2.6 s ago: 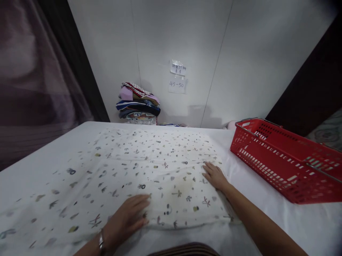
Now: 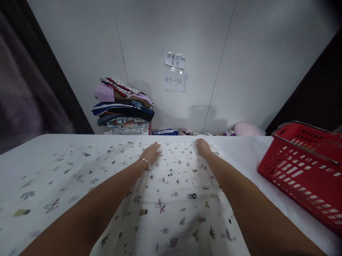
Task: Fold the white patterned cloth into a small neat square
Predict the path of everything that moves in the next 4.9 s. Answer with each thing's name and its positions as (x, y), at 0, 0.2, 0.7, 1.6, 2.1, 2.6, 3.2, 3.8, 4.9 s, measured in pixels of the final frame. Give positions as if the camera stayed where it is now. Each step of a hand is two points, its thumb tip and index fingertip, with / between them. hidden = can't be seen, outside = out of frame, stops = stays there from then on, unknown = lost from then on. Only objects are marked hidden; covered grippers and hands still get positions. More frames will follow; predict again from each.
white patterned cloth: (131, 192) (128, 192) (123, 195) (116, 198) (124, 195) (124, 191) (120, 199) (104, 255) outside
left hand: (159, 152)/(160, 145) (168, 160)/(166, 153) (169, 158)/(165, 151) (179, 181)/(178, 169) (178, 179)/(177, 168) (177, 178)/(176, 167) (180, 177)/(177, 169) (174, 221)/(180, 220) unknown
right hand: (198, 144)/(196, 140) (191, 148)/(189, 146) (180, 147)/(177, 144) (175, 145)/(174, 142) (180, 147)/(180, 143) (215, 150)/(218, 151) (210, 151)/(208, 148) (184, 225)/(179, 214) (179, 232)/(174, 237)

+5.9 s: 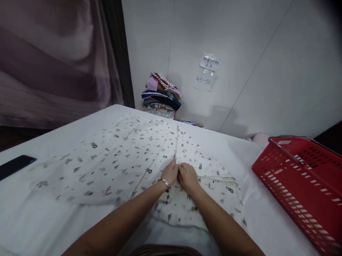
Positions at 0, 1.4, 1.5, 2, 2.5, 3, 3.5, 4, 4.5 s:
white patterned cloth: (147, 162) (158, 149) (155, 151) (146, 158) (147, 157) stops

